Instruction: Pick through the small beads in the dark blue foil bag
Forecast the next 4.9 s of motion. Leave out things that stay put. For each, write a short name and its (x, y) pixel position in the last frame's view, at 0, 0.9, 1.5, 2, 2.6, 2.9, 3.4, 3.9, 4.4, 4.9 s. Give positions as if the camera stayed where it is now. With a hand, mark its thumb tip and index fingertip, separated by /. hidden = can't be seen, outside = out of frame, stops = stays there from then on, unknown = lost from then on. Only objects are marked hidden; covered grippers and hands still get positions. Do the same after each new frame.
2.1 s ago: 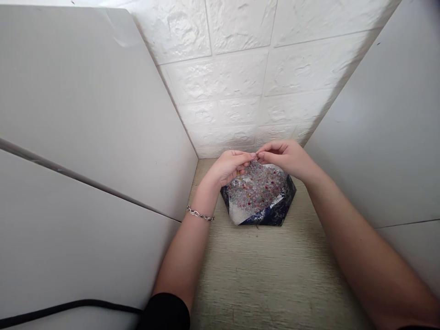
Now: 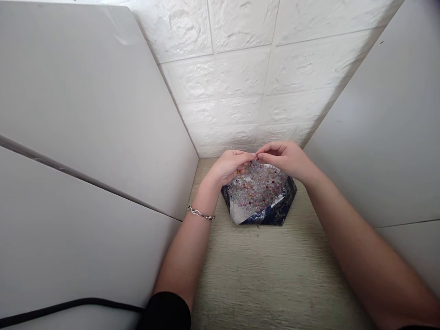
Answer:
small dark bead: hidden hidden hidden hidden hidden hidden (255, 149) (264, 145) (261, 145) (261, 145)
left hand: (259, 156)/(255, 162) (253, 148)/(250, 154) (247, 143)/(248, 148) (246, 144)/(248, 149) (248, 144)/(248, 150) (248, 145)/(248, 151) (253, 146)/(251, 152) (266, 150)/(262, 158) (264, 148)/(261, 156) (262, 146)/(262, 152)
right hand: (257, 157)/(254, 158) (260, 158)/(258, 166) (243, 175)/(235, 177) (239, 177)/(233, 178) (239, 175)/(236, 177) (238, 177)/(237, 180) (255, 152)/(253, 156) (262, 143)/(262, 149) stops

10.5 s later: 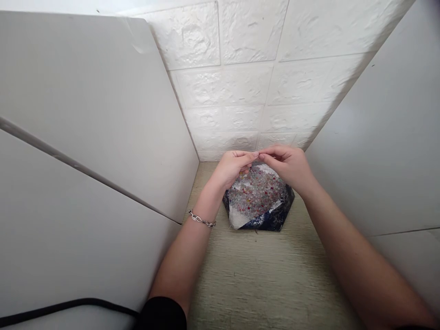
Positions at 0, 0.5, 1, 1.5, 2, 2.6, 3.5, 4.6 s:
left hand: (261, 154)/(258, 162) (261, 153)/(260, 160) (261, 152)/(258, 160) (250, 148)/(255, 150) (250, 148)/(254, 147) (264, 158)/(265, 160) (253, 151)/(254, 155) (248, 149)/(250, 152)
right hand: (260, 156)/(255, 156) (262, 155)/(255, 154) (261, 155)/(256, 154) (266, 151)/(262, 152) (271, 146)/(266, 148) (264, 152)/(263, 155) (256, 182)/(253, 186) (256, 190)/(253, 191)

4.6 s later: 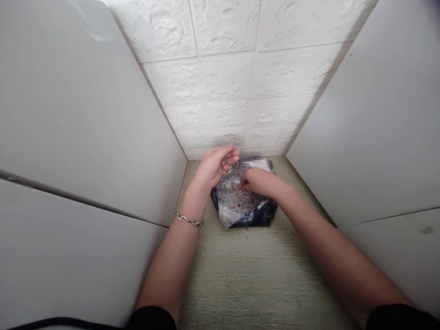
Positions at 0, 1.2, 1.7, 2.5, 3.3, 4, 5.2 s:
thin thread strung with small beads: (226, 169) (229, 172) (228, 170) (229, 170) (233, 170) stops
small dark bead: hidden hidden hidden hidden (247, 151) (246, 153) (258, 152)
left hand: (233, 147)/(236, 150) (237, 143)/(239, 146) (235, 142)/(237, 144) (233, 145)/(237, 147) (246, 157)/(245, 162) (248, 157)/(244, 164) (243, 154)/(248, 152)
right hand: (245, 188)/(243, 189) (256, 173)/(250, 175) (245, 175)/(242, 178) (240, 177)/(236, 179) (247, 151)/(246, 151) (247, 154)/(245, 153) (255, 141)/(256, 149)

